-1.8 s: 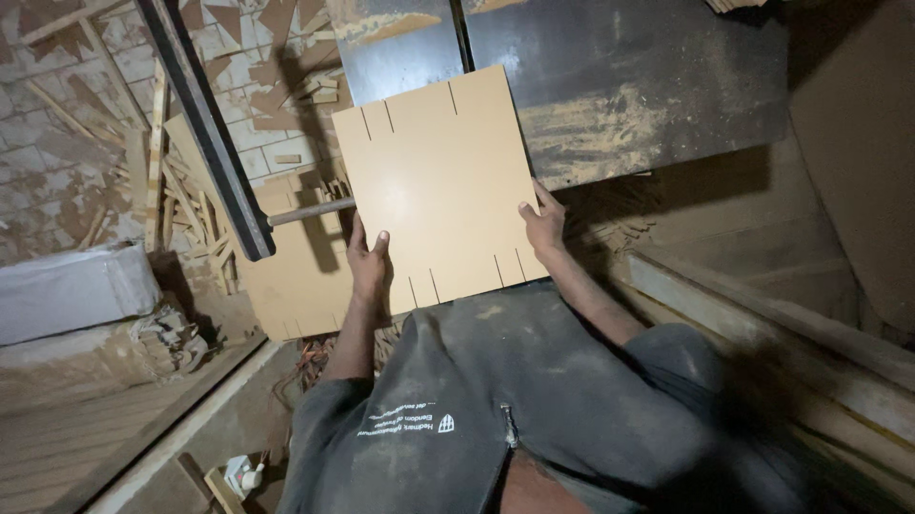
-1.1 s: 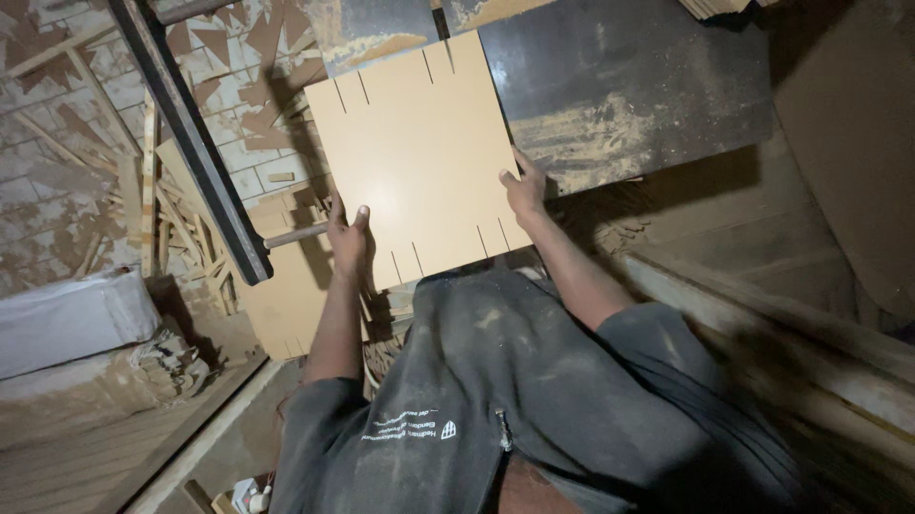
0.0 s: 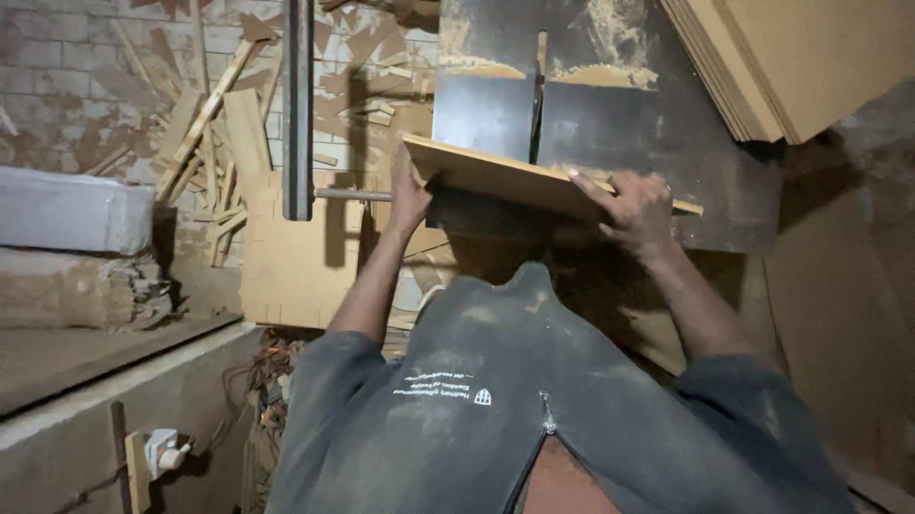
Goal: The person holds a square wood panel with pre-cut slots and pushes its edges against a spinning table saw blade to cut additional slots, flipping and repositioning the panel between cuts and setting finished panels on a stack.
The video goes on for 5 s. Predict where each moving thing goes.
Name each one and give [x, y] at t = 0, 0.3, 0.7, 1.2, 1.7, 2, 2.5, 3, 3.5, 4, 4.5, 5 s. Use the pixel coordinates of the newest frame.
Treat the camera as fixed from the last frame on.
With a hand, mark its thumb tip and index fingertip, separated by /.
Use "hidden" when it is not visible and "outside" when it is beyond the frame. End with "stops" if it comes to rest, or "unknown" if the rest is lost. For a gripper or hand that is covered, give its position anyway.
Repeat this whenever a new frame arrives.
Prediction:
tan slotted wood panel: [536, 183] [539, 179] [542, 184] [569, 183] [599, 222] [617, 204] [623, 175] [592, 202] [584, 168] [563, 205] [515, 191] [519, 160]
left hand: [448, 169]/[406, 124] [436, 165]/[420, 123] [449, 170]/[429, 132] [481, 192]/[457, 154] [533, 219]/[522, 186] [547, 206]/[533, 173] [561, 169]/[544, 134] [527, 199]/[504, 171] [523, 164]/[509, 133] [494, 204]/[472, 176] [448, 193]/[429, 164] [454, 162]/[439, 130]
right hand: [589, 212]/[571, 173] [646, 206]/[644, 168] [610, 202]/[612, 198] [640, 213]/[662, 193] [662, 242]/[679, 225] [680, 217]/[698, 200] [686, 190]/[708, 174] [656, 220]/[674, 202] [650, 184]/[671, 164] [630, 226]/[649, 204] [588, 208]/[605, 185] [588, 178]/[604, 154]

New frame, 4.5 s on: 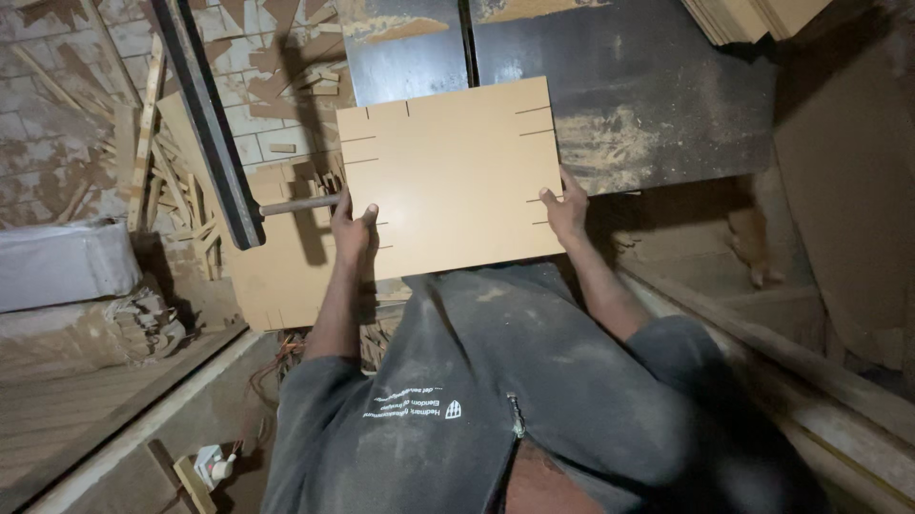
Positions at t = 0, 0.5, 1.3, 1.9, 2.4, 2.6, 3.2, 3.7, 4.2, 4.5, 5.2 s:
tan slotted wood panel: [452, 180] [445, 148] [409, 165] [394, 197] [364, 226] [404, 177] [550, 171] [550, 184] [533, 169] [542, 204] [550, 163]
left hand: [379, 202]/[353, 171] [373, 170]/[349, 135] [335, 186]/[306, 151] [317, 227]/[296, 201] [368, 208]/[349, 186] [320, 204]/[245, 209] [424, 193]/[416, 156] [428, 198]/[418, 162] [444, 194]/[406, 158] [463, 211]/[448, 175] [471, 166]/[453, 131]
right hand: [537, 180]/[552, 149] [528, 150]/[541, 117] [494, 165]/[507, 132] [488, 211]/[501, 196] [399, 197]/[385, 186] [524, 114]/[517, 99] [621, 160]/[638, 138] [603, 169]/[633, 137] [607, 183]/[633, 152] [611, 208]/[627, 183] [626, 169]/[650, 148]

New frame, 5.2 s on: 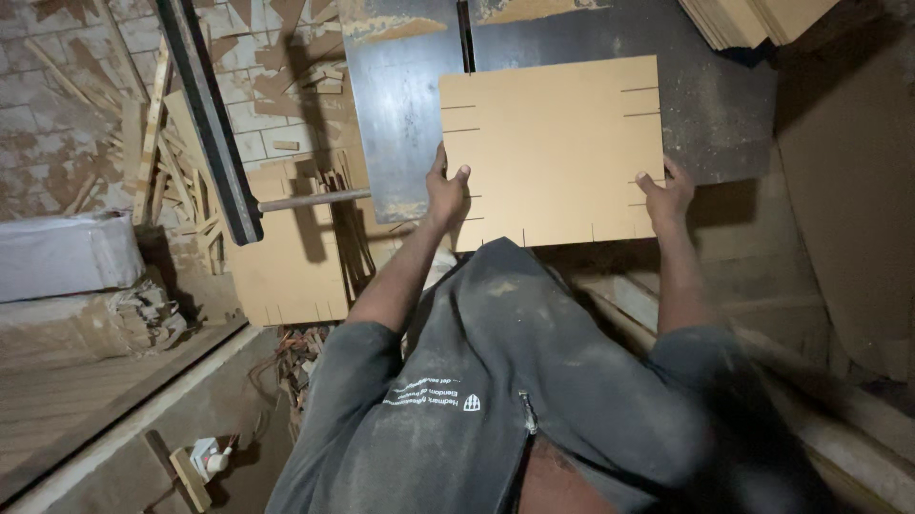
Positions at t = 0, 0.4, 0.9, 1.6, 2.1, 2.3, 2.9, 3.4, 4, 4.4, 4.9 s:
tan slotted wood panel: [553, 154] [552, 151] [512, 172] [503, 185] [450, 172] [448, 164] [447, 171] [412, 175] [413, 195] [371, 238] [319, 330]
left hand: [472, 156]/[454, 120] [472, 149]/[453, 111] [436, 179]/[412, 142] [425, 195]/[406, 161] [370, 191]/[343, 157] [366, 179]/[342, 145] [357, 183]/[336, 145] [325, 184]/[305, 150] [318, 208]/[300, 185] [279, 322]/[272, 322] [254, 456]/[250, 453]
right hand: [632, 162]/[657, 141] [627, 160]/[644, 136] [590, 182]/[611, 155] [573, 202]/[591, 175] [527, 190]/[540, 161] [524, 178]/[538, 151] [515, 185]/[527, 156] [489, 186]/[501, 158] [484, 203]/[490, 172] [437, 238]/[427, 210] [267, 330]/[254, 312]

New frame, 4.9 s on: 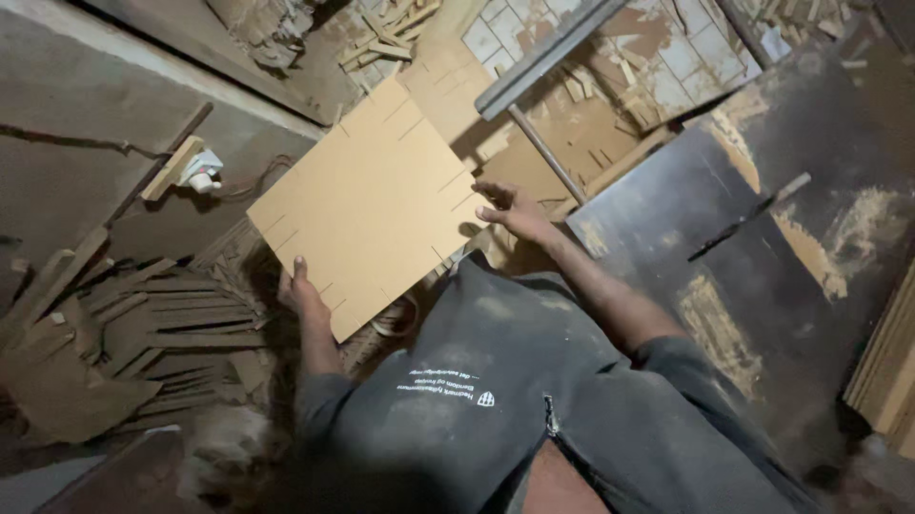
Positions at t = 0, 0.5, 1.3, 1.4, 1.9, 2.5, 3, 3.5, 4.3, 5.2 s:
tan slotted wood panel: [366, 207] [412, 130] stops
tan wood panel: outside outside outside outside outside outside [854, 457] [798, 413] [748, 343] [746, 350]
left hand: [298, 252]/[291, 243] [375, 177]/[360, 179] [495, 271]/[485, 269] [509, 282]/[495, 280] [534, 357]/[520, 346] [547, 342]/[537, 326] [706, 383]/[703, 375] [799, 355]/[787, 347] [656, 250]/[681, 231] [652, 268]/[690, 240]
right hand: [470, 209]/[467, 182] [487, 190]/[500, 178] [827, 443]/[822, 439] [876, 468]/[895, 477] outside outside [711, 423]/[711, 419] [642, 397]/[640, 391] [778, 376]/[806, 391] [771, 381]/[799, 391]

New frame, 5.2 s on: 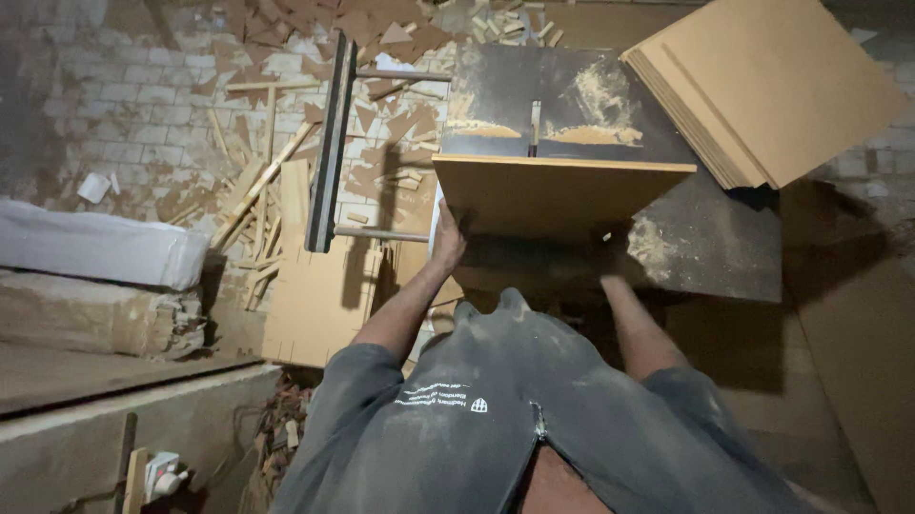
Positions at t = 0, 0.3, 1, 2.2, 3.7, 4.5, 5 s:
tan wood panel: [546, 203] [554, 188] [560, 272] [577, 192] [556, 192] [497, 233] [499, 195]
left hand: [459, 216]/[451, 181] [474, 202]/[454, 173] [505, 272]/[496, 242] [526, 198]/[517, 171] [509, 197]/[495, 173] [444, 244]/[433, 221] [450, 204]/[441, 180]
right hand: [587, 204]/[607, 193] [601, 216]/[632, 195] [608, 292]/[625, 270] [624, 213]/[643, 194] [603, 215]/[623, 198] [548, 259]/[561, 237] [544, 212]/[564, 193]

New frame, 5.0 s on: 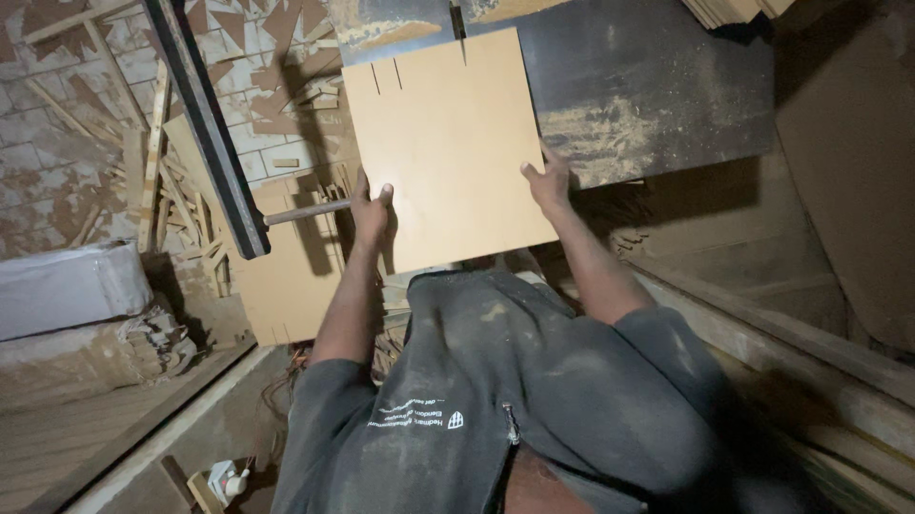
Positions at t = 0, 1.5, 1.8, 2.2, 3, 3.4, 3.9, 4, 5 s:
tan wood panel: [452, 150] [427, 151] [427, 145] [428, 198] [403, 221] [443, 108] [527, 192] [538, 203] [550, 149]
left hand: [395, 176]/[371, 145] [370, 179]/[344, 147] [367, 179]/[343, 147] [373, 235]/[345, 212] [361, 248]/[294, 256] [371, 213]/[324, 184] [466, 230]/[442, 199] [479, 236]/[460, 205] [492, 184]/[461, 156]
right hand: [513, 153]/[530, 116] [492, 154]/[506, 118] [490, 152]/[505, 117] [494, 205]/[506, 187] [429, 178]/[428, 178] [558, 109]/[549, 105] [593, 203]/[612, 172] [603, 212]/[621, 181] [614, 154]/[628, 119]

